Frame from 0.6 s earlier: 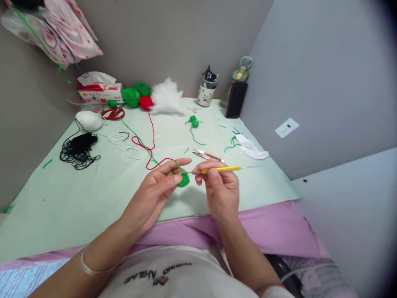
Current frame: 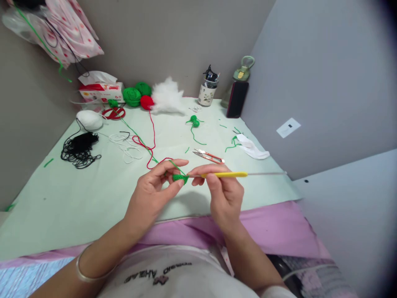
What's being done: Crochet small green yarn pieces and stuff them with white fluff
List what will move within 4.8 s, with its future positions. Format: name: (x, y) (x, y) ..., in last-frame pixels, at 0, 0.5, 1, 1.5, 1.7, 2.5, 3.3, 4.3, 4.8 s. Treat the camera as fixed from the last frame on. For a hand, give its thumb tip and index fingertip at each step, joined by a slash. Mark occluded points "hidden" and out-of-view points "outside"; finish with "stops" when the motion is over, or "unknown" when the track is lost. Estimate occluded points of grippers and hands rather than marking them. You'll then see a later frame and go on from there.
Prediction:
yellow-handled crochet hook: (226, 175) (225, 171) (226, 182) (220, 164) (223, 171) (218, 177) (219, 164) (216, 178) (214, 169)
right hand: (208, 173)/(195, 173) (210, 170)/(198, 172) (205, 174)/(196, 169) (211, 163)/(200, 168) (209, 171)/(196, 173) (196, 175)/(187, 171) (208, 163)/(197, 169) (195, 175)/(185, 171) (202, 166)/(192, 169)

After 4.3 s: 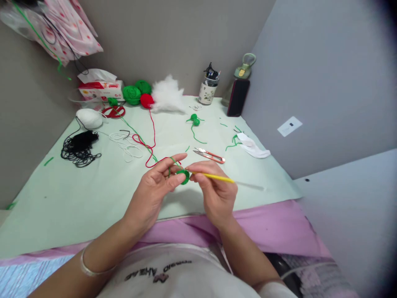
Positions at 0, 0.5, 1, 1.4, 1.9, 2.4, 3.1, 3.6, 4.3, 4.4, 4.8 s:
yellow-handled crochet hook: (216, 177) (214, 168) (221, 169) (201, 206) (206, 195) (217, 167) (200, 204) (203, 197) (220, 162) (221, 162) (214, 201)
right hand: (195, 175)/(185, 170) (202, 165)/(192, 168) (208, 168)/(195, 171) (190, 184)/(178, 180) (191, 179)/(180, 173) (201, 165)/(193, 165) (188, 182)/(178, 177) (188, 178)/(178, 173) (211, 160)/(199, 168) (211, 162)/(200, 168) (193, 189)/(183, 181)

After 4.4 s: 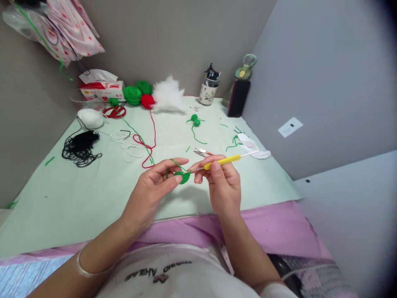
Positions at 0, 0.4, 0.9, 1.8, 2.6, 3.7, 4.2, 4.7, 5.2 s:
yellow-handled crochet hook: (222, 161) (215, 201) (224, 183) (225, 174) (226, 179) (213, 195) (218, 177) (221, 166) (224, 169)
left hand: (185, 173)/(187, 162) (183, 173)/(182, 158) (183, 173)/(182, 158) (181, 175)/(183, 161) (183, 176)/(184, 158) (187, 174)/(190, 163) (192, 178)/(193, 160) (187, 176)/(190, 164) (183, 175)/(189, 164)
right hand: (212, 161)/(201, 168) (194, 189)/(184, 180) (201, 180)/(190, 175) (209, 170)/(198, 172) (205, 177)/(194, 174) (192, 182)/(181, 175) (199, 173)/(190, 171) (213, 162)/(203, 168) (212, 167)/(201, 170)

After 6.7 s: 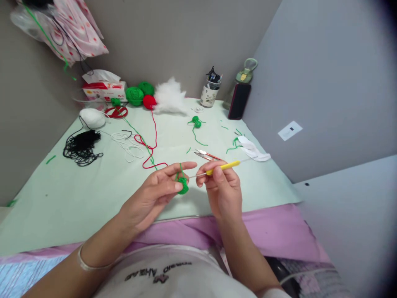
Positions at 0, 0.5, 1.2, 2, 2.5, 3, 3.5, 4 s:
yellow-handled crochet hook: (223, 167) (221, 180) (201, 206) (225, 167) (228, 188) (230, 172) (212, 197) (204, 152)
small green crochet piece: (182, 185) (184, 182) (182, 182) (186, 180) (182, 179) (184, 177) (183, 182) (175, 167)
left hand: (187, 181)/(193, 164) (189, 175)/(191, 162) (192, 175)/(189, 156) (189, 176)/(191, 161) (186, 178)/(188, 163) (188, 174)/(189, 158) (187, 172)/(189, 162) (182, 154)/(184, 153)
right hand: (215, 165)/(206, 170) (200, 178)/(189, 175) (186, 183)/(176, 175) (213, 165)/(204, 172) (204, 183)/(191, 182) (211, 172)/(199, 173) (195, 180)/(186, 175) (184, 151)/(178, 157)

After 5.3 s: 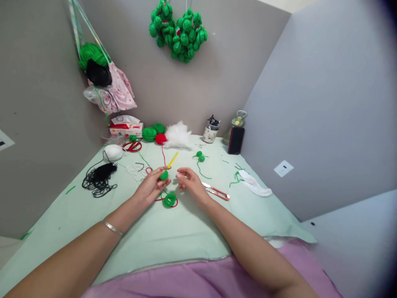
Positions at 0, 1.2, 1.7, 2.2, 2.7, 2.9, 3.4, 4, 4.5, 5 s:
yellow-handled crochet hook: (172, 161) (170, 150) (221, 202) (224, 205) (226, 201) (230, 220) (228, 203) (224, 198) (226, 201) (207, 249)
small green crochet piece: (164, 175) (155, 170) (195, 209) (194, 215) (191, 213) (189, 211) (193, 211) (191, 215) (194, 212) (191, 209)
left hand: (167, 166)/(170, 165) (160, 160)/(157, 159) (194, 205)/(197, 195) (196, 213)/(197, 202) (196, 212)/(193, 201) (193, 211)/(192, 200) (195, 205)/(196, 190) (198, 209)/(200, 192) (194, 208)/(195, 195) (197, 206)/(194, 188)
right hand: (174, 175)/(175, 173) (187, 174)/(187, 162) (211, 198)/(201, 197) (207, 203)/(203, 202) (213, 201)/(205, 205) (206, 215)/(198, 209) (213, 202)/(206, 204) (216, 198)/(209, 205) (216, 198)/(208, 203) (198, 219)/(187, 214)

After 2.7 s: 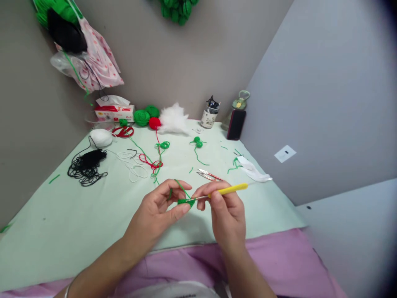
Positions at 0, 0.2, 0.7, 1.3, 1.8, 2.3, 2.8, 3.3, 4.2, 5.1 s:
yellow-handled crochet hook: (228, 190) (232, 213) (231, 193) (225, 187) (228, 190) (205, 244) (226, 207) (228, 198) (225, 196) (232, 202)
small green crochet piece: (186, 204) (184, 202) (188, 202) (186, 206) (190, 203) (187, 200) (190, 200) (187, 202) (195, 206) (187, 202)
left hand: (192, 203)/(189, 191) (189, 202)/(187, 189) (191, 196)/(192, 177) (194, 200)/(197, 180) (189, 199)/(192, 184) (193, 196)/(190, 176) (195, 195)/(192, 179) (189, 196)/(197, 183) (198, 202)/(201, 185) (191, 202)/(194, 185)
right hand: (212, 190)/(203, 196) (203, 206)/(194, 201) (212, 192)/(203, 195) (215, 187)/(207, 194) (216, 187)/(206, 193) (194, 210)/(182, 206) (200, 200)/(193, 194) (207, 193)/(200, 193) (208, 194)/(201, 197) (211, 200)/(202, 202)

